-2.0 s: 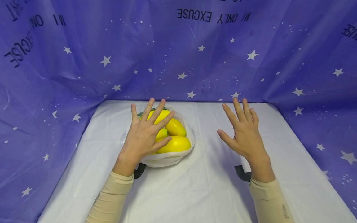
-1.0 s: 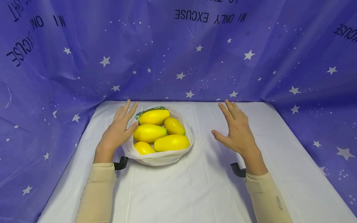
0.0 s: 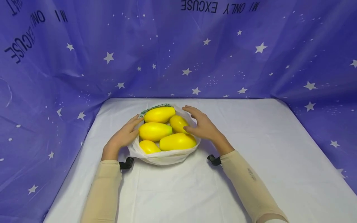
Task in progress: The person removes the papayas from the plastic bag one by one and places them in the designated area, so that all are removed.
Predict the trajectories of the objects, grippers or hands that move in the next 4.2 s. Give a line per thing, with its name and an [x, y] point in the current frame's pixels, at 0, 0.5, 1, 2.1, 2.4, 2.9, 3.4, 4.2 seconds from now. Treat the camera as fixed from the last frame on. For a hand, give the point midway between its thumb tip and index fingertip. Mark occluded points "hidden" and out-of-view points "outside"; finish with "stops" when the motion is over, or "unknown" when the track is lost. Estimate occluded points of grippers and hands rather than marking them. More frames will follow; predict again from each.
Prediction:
small yellow papaya: [179, 124] [179, 124] [179, 124] [197, 113] [207, 113] [216, 116] [216, 117] [221, 118]
right hand: [183, 118] [175, 122] [175, 123] [195, 108] [204, 108] [215, 110] [216, 111] [206, 103]

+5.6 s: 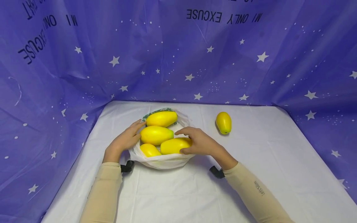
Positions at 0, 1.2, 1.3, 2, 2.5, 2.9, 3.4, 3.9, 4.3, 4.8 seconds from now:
large yellow papaya: [178, 146] [181, 139] [183, 136] [208, 119] [228, 116] [241, 117] [247, 126] stops
right hand: [177, 143] [182, 139] [184, 136] [208, 118] [228, 113] [242, 113] [248, 121] [248, 121] [248, 113] [233, 108]

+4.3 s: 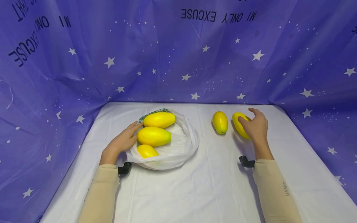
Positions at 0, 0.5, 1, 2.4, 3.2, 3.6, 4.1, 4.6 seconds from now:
large yellow papaya: [154, 136] [154, 136] [154, 136] [154, 136] [153, 137] [154, 137] [159, 134] [168, 129]
right hand: [245, 112] [229, 107] [209, 106] [156, 117] [149, 135] [150, 138] [156, 134] [166, 129]

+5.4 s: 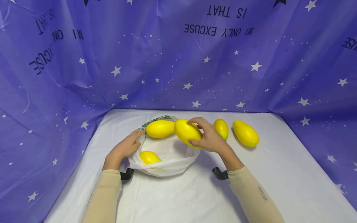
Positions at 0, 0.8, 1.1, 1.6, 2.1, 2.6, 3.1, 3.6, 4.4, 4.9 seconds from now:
large yellow papaya: [189, 133] [206, 141] [210, 147] [216, 154] [217, 154] [213, 154] stops
right hand: [188, 133] [205, 140] [208, 145] [214, 151] [215, 151] [216, 142] [207, 123] [188, 115] [160, 126] [158, 132]

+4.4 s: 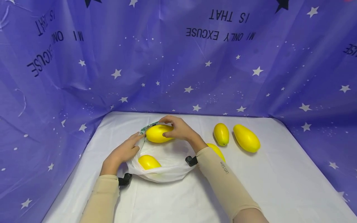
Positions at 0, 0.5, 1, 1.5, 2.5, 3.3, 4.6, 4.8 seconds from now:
large yellow papaya: [161, 134] [160, 136] [162, 136] [175, 130] [212, 133] [232, 146] [243, 159] [244, 159]
right hand: [160, 129] [158, 135] [161, 136] [176, 130] [214, 134] [233, 147] [243, 154] [240, 148]

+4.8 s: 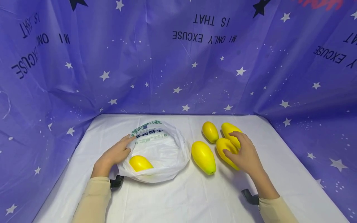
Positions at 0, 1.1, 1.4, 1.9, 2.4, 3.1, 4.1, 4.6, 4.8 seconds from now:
small yellow papaya: [141, 164] [141, 164] [141, 164] [141, 164] [141, 164] [143, 169] [155, 157] [177, 146] [187, 143]
left hand: [130, 143] [130, 143] [130, 143] [134, 148] [131, 155] stops
right hand: [226, 144] [174, 123] [159, 129] [148, 139] [145, 154] [141, 170] [153, 156] [176, 144] [186, 141]

